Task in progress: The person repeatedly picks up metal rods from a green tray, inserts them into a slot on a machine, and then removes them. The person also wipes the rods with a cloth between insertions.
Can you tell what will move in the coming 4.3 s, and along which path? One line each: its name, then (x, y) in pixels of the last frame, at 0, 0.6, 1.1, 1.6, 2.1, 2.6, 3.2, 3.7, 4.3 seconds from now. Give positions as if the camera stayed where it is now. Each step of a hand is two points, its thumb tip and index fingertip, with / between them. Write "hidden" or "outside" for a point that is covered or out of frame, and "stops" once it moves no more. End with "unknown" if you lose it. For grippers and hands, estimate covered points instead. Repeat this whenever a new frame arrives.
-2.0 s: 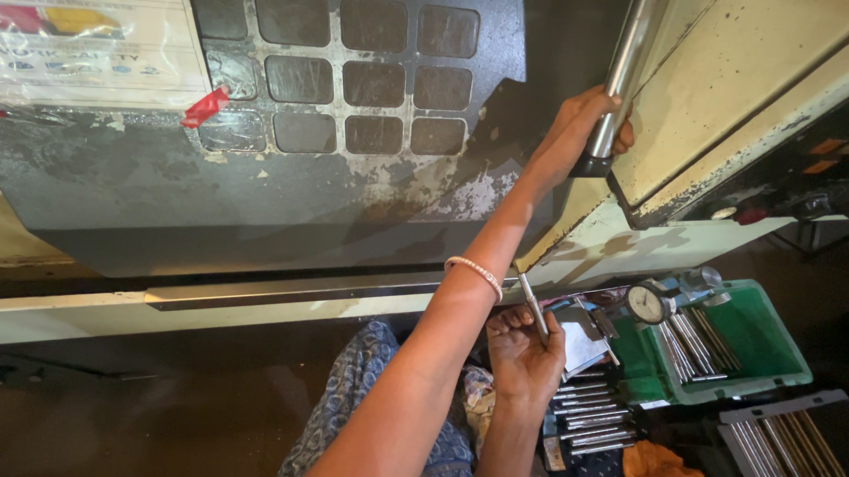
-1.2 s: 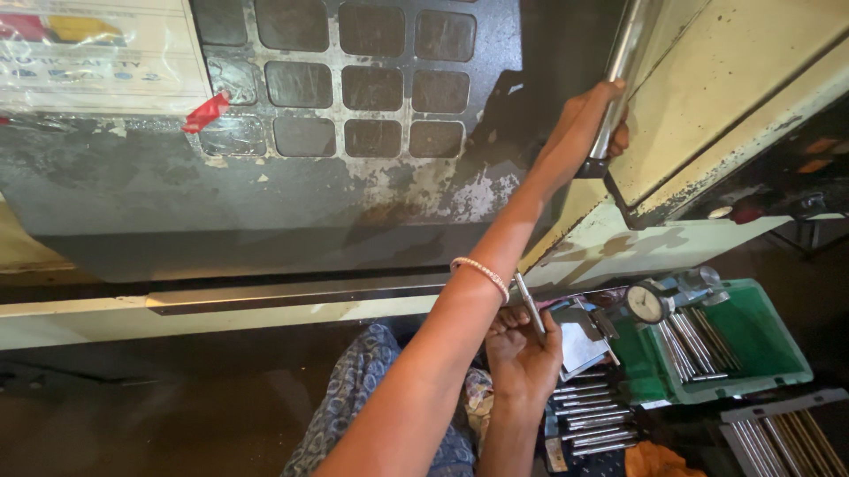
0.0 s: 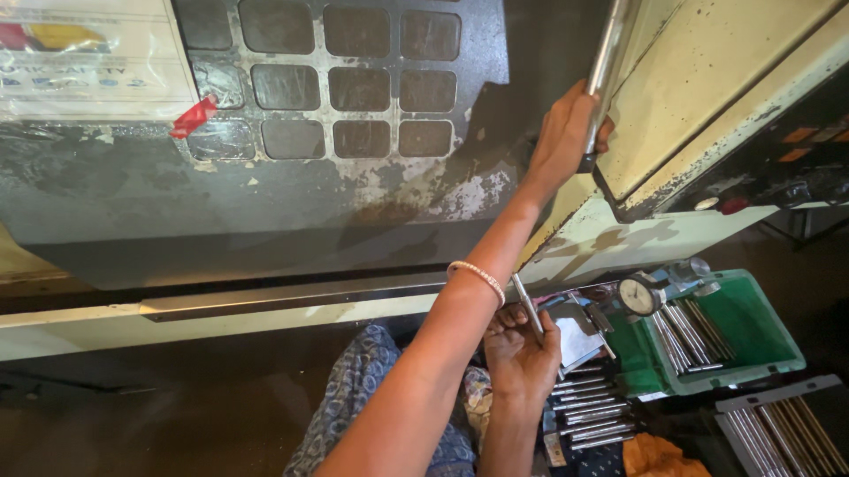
steel rod: (532, 314) (531, 314) (526, 320) (515, 318) (515, 312) stops
left hand: (590, 95)/(606, 106) (599, 68)/(612, 110) (626, 99)/(611, 109) (623, 110)/(610, 107) (586, 78)/(601, 109) (585, 88)/(597, 104) (601, 86)/(601, 107) (580, 95)/(598, 108) (596, 85)/(595, 110)
right hand: (548, 314)/(531, 314) (546, 314)/(530, 312) (542, 317)/(525, 315) (529, 313)/(514, 315) (528, 309)/(513, 308) stops

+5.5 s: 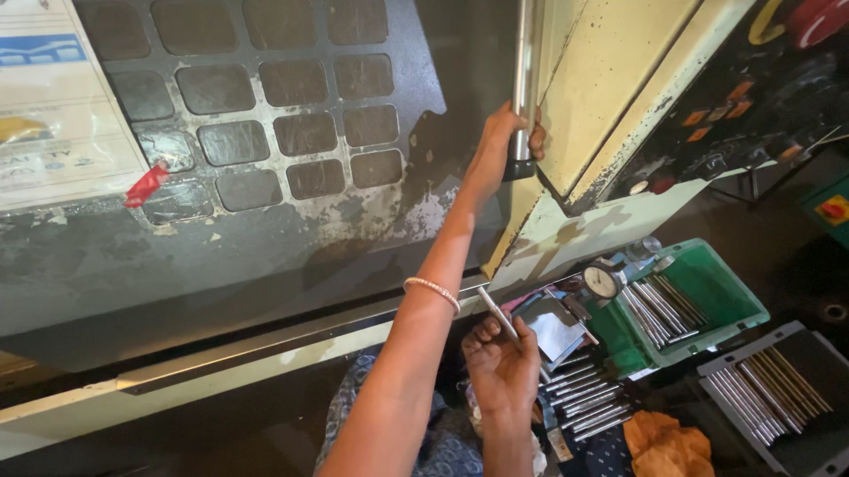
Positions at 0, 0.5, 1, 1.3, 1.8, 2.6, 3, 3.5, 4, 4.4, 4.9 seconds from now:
steel rod: (509, 329) (504, 325) (502, 323) (498, 322) (501, 328) (509, 335) (505, 336) (512, 346) (536, 346) (553, 322) (540, 278)
left hand: (525, 113)/(536, 115) (519, 86)/(537, 115) (520, 88)/(534, 120) (517, 92)/(531, 117) (548, 96)/(542, 115) (540, 101)/(535, 115) (529, 115)/(526, 115) (529, 116)/(524, 118) (534, 109)/(528, 108) (535, 102)/(530, 99) (530, 103)/(526, 88)
right hand: (522, 321)/(506, 321) (517, 318)/(503, 318) (511, 314)/(498, 313) (508, 314)/(494, 314) (513, 321)/(498, 321) (520, 326)/(503, 330) (516, 324)/(497, 327) (524, 337)/(507, 338) (552, 338)/(534, 336) (570, 319)/(551, 319) (558, 273)/(535, 278)

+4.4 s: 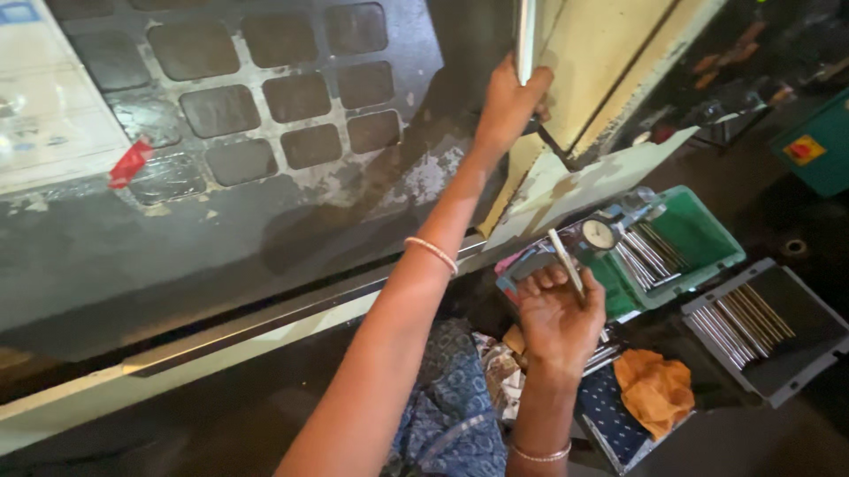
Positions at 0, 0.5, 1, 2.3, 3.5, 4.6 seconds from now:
grey sliding machine door: (310, 146) (310, 146) (310, 146) (310, 146) (142, 184) hidden
steel rod: (574, 278) (560, 238) (546, 234) (548, 254) (497, 263) (248, 166)
left hand: (555, 59)/(547, 56) (548, 61)/(541, 44) (544, 62)/(534, 55) (541, 70)/(535, 59) (399, 91)/(390, 101) unknown
right hand: (591, 274)/(573, 275) (577, 231)/(556, 237) (560, 225)/(543, 228) (560, 246)/(545, 242) (507, 251)/(489, 254) (236, 117)/(228, 135)

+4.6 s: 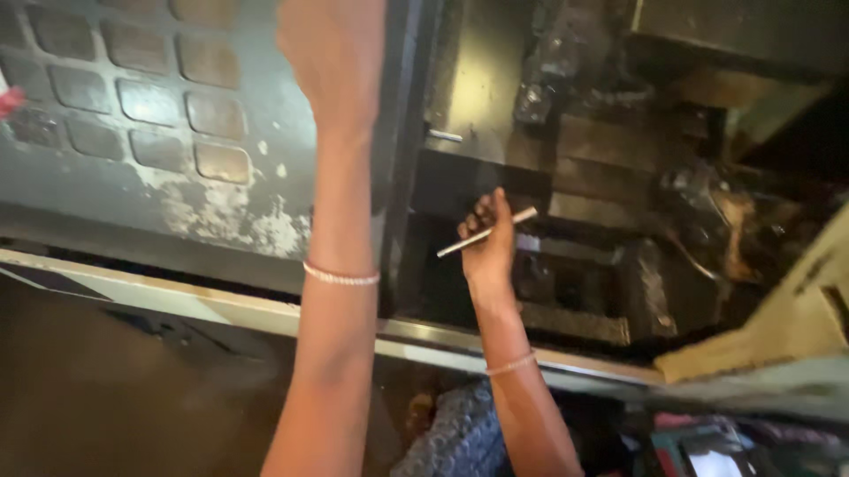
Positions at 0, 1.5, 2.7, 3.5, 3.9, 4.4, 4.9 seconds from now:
grey sliding machine door: hidden (182, 134) (182, 134) (182, 134) (182, 134) (168, 150) (303, 197)
steel rod: (487, 232) (459, 126) (449, 129) (446, 129) (439, 129) (446, 138) (446, 138)
steel rod: (446, 135) (436, 119) (481, 125) (473, 122) (467, 127) (461, 272) (668, 452)
right hand: (503, 188)/(487, 198) (453, 104)/(460, 116) (459, 117)/(468, 115) (460, 104)/(462, 110) (455, 105)/(453, 113) (471, 233)/(466, 239) (645, 395)/(635, 393)

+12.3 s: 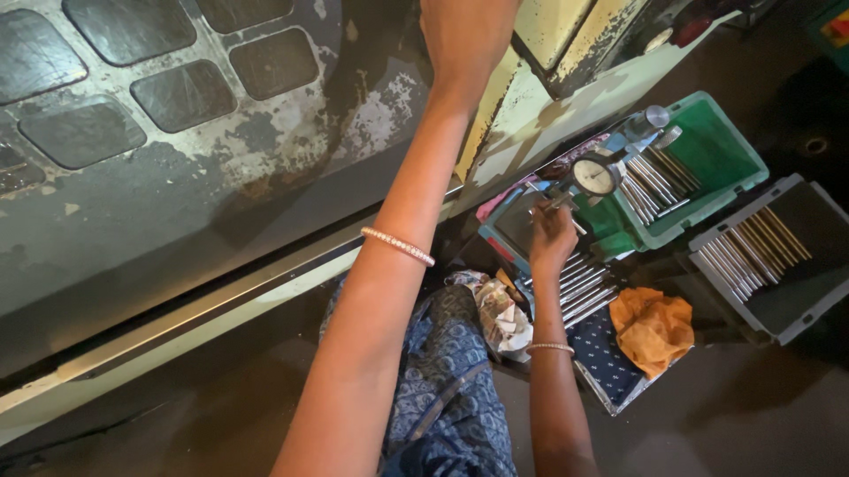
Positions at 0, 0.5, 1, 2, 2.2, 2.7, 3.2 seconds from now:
steel rod: (562, 216) (569, 219) (553, 227) (494, 322) (485, 342) (466, 344) (465, 330)
small flat metal snap gauge: hidden hidden (559, 213) (464, 339) (459, 333) stops
right hand: (534, 205)/(543, 195) (561, 203)/(581, 193) (559, 232)/(570, 211) (483, 334)/(478, 330) (493, 353)/(491, 336) (475, 370)/(476, 348) (472, 355)/(471, 351)

